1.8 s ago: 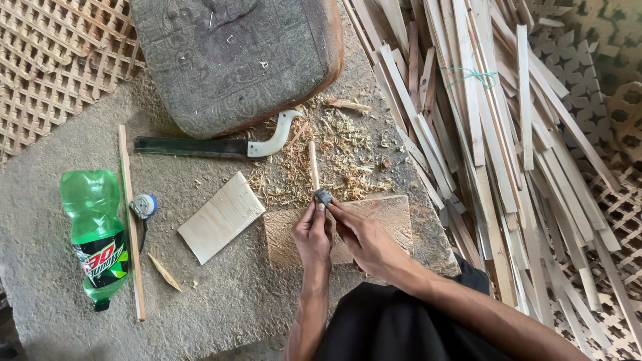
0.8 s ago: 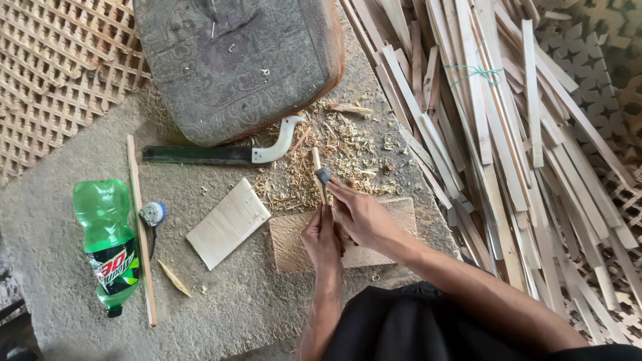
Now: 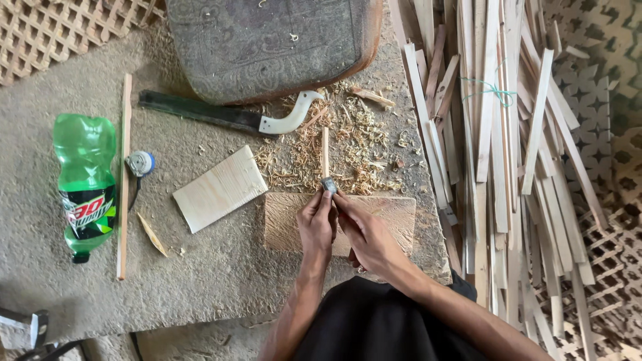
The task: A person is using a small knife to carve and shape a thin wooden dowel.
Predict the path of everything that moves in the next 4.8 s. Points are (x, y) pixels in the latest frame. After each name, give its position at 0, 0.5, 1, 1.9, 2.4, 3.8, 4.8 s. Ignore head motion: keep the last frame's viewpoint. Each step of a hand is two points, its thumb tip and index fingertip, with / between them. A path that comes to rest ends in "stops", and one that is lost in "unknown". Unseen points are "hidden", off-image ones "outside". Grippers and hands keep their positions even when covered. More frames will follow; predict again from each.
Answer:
small red-handled carving knife: (342, 213) (338, 210) (338, 210) (347, 229) (350, 216) (329, 191) (332, 211)
left hand: (327, 194)/(336, 188) (326, 193)/(331, 189) (327, 191)/(333, 193) (326, 199)/(337, 213) (332, 200)/(339, 209) (334, 195)/(344, 194) (326, 191)/(341, 200)
right hand: (339, 222)/(332, 196) (342, 225)/(328, 190) (343, 225)/(328, 190) (343, 235)/(331, 206) (349, 218)/(337, 192) (327, 198)/(317, 174) (336, 216)/(325, 193)

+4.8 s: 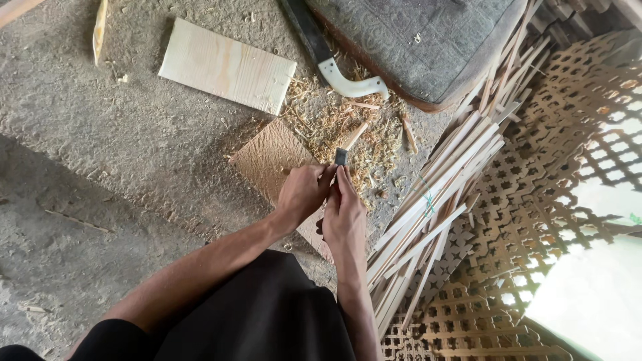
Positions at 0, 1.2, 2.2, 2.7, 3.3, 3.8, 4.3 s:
small red-handled carving knife: (335, 189) (334, 205) (334, 202) (335, 198) (339, 187) (344, 183) (337, 198)
left hand: (340, 170)/(334, 185) (325, 183)/(331, 165) (329, 178)/(336, 157) (332, 176)/(338, 161) (331, 177)/(339, 154) (333, 171)/(328, 152) (334, 172)/(338, 151)
right hand: (336, 195)/(341, 170) (337, 197)/(341, 179) (339, 200)/(342, 178) (339, 195)/(341, 176) (339, 192)/(342, 165) (345, 181)/(347, 160) (342, 202)/(345, 177)

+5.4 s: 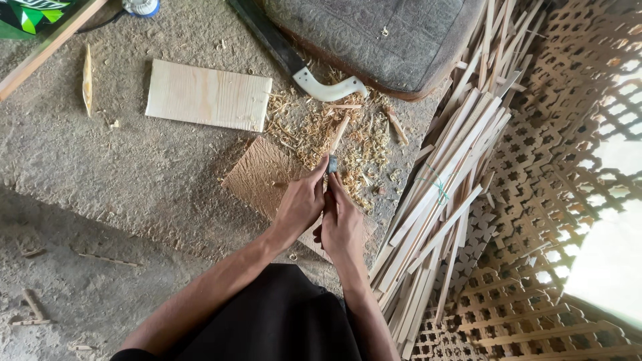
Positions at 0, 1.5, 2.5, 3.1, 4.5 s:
thin wooden dowel: (329, 158) (328, 156) (330, 159) (334, 154) (341, 171)
small red-handled carving knife: (330, 199) (331, 193) (334, 203) (333, 193) (362, 236)
left hand: (320, 184)/(328, 157) (313, 182)/(321, 151) (322, 173)/(329, 158) (327, 179)/(337, 153) (337, 184)/(339, 159)
right hand: (331, 201)/(328, 176) (332, 192)/(333, 176) (333, 202)/(336, 179) (334, 202)/(335, 172) (348, 242)/(365, 212)

